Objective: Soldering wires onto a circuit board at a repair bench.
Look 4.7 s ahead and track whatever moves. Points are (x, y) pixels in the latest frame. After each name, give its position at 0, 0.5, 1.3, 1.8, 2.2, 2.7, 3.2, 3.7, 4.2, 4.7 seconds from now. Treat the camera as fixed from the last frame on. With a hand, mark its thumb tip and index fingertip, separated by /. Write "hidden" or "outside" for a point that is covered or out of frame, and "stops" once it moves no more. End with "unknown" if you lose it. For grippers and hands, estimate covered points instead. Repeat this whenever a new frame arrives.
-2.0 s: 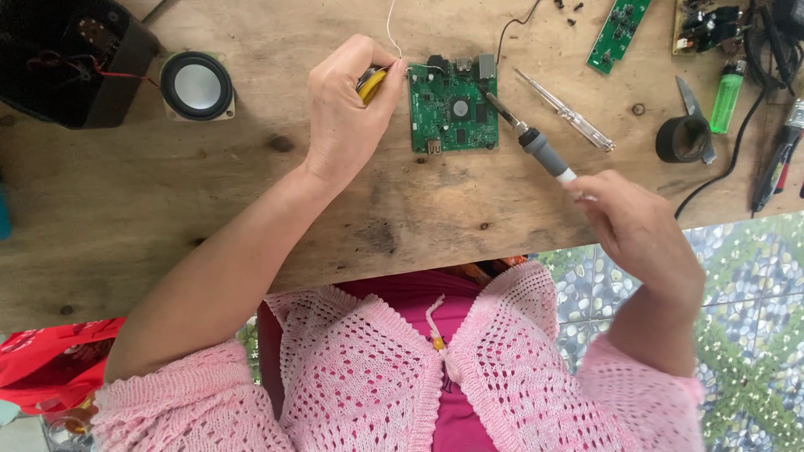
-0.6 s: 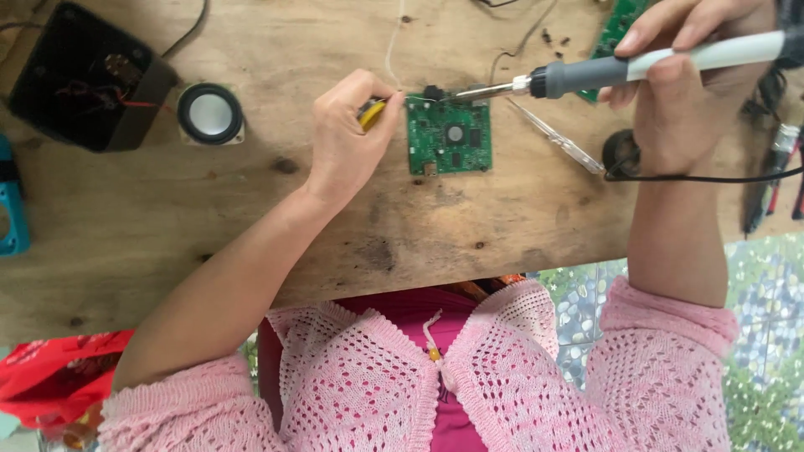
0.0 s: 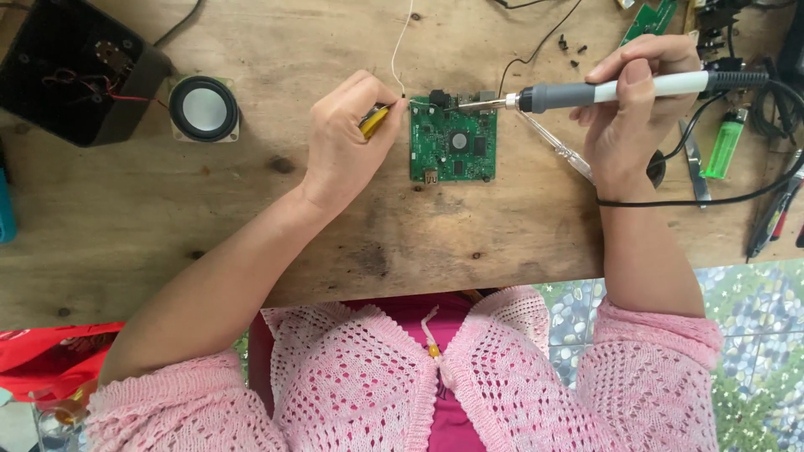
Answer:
grey and white soldering iron: (598, 93) (577, 109) (580, 106) (585, 106) (586, 109) (584, 122) (575, 125) (578, 132) (579, 137) (578, 141)
yellow spool of solder wire: (373, 121) (374, 125) (368, 127) (366, 128) (383, 129) (396, 139) hidden hidden hidden hidden
left hand: (401, 98)/(394, 117) (400, 98)/(390, 118) (395, 100)/(385, 120) (395, 100)/(384, 122) (407, 99)/(399, 119) (420, 108)/(411, 124) (426, 106)/(416, 129) (422, 106)/(412, 129) (421, 108)/(407, 138) (417, 131)/(406, 163)
right hand: (634, 55)/(626, 56) (620, 77)/(615, 73) (626, 81)/(618, 70) (632, 82)/(627, 69) (633, 86)/(631, 72) (628, 104)/(635, 97) (615, 109)/(622, 98) (553, 121)/(551, 116) (556, 120)/(552, 123) (555, 128)/(551, 127)

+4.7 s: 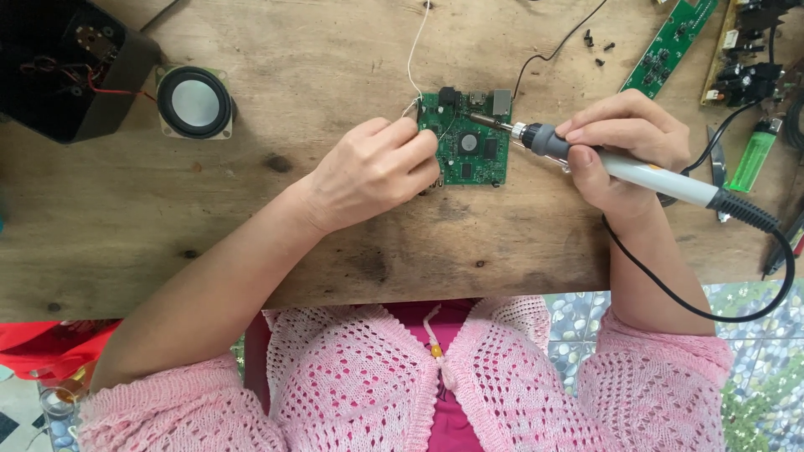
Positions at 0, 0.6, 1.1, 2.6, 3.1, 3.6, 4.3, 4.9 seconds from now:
grey and white soldering iron: (598, 158) (599, 157) (596, 159) (576, 186) (572, 192) (571, 191) (561, 197) (558, 199)
right hand: (574, 144)/(569, 140) (578, 141)/(574, 139) (578, 144)/(571, 141) (547, 169)/(547, 165) (545, 178)/(545, 171) (546, 178)/(544, 170) (532, 182)/(534, 179) (531, 184)/(535, 179)

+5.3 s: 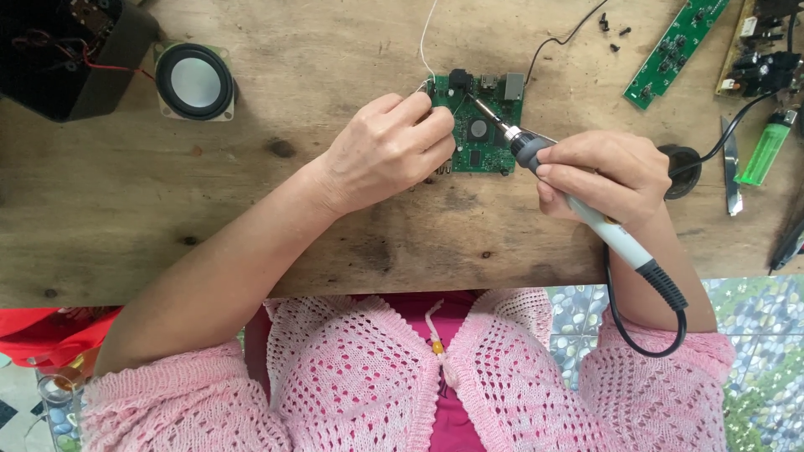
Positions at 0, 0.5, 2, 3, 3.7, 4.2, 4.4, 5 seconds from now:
grey and white soldering iron: (565, 193) (556, 202) (544, 213) stops
left hand: (425, 112)/(422, 149) (425, 113)/(420, 151) (438, 124)/(429, 139) (439, 123)/(431, 138) (440, 123)/(431, 138) (440, 123)/(431, 138) (438, 124)/(429, 139) (430, 115)/(423, 147)
right hand: (538, 178)/(540, 173) (526, 192)/(533, 179) (517, 193)/(520, 192) (524, 196)/(518, 189) (515, 188)/(517, 185) (520, 195)/(516, 187) (517, 192)/(516, 183) (513, 189)/(517, 186)

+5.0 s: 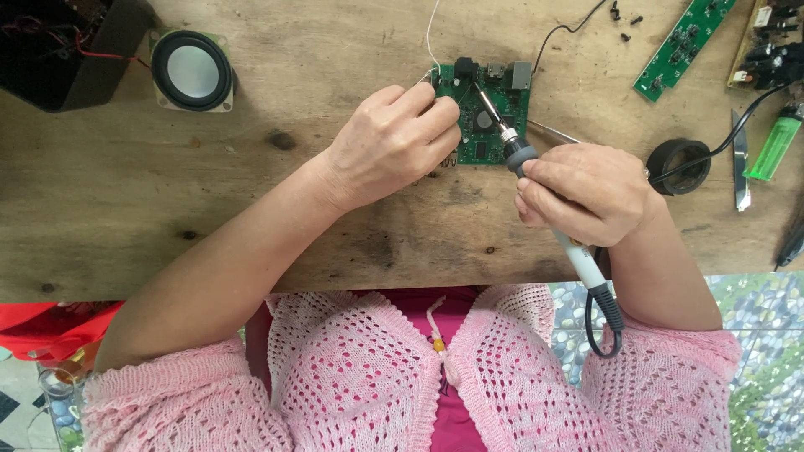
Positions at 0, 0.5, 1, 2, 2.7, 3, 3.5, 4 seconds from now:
left hand: (436, 108)/(428, 141) (433, 104)/(424, 145) (429, 102)/(423, 146) (430, 102)/(424, 144) (425, 101)/(422, 144) (423, 101)/(420, 145) (420, 97)/(418, 134) (391, 70)/(398, 107)

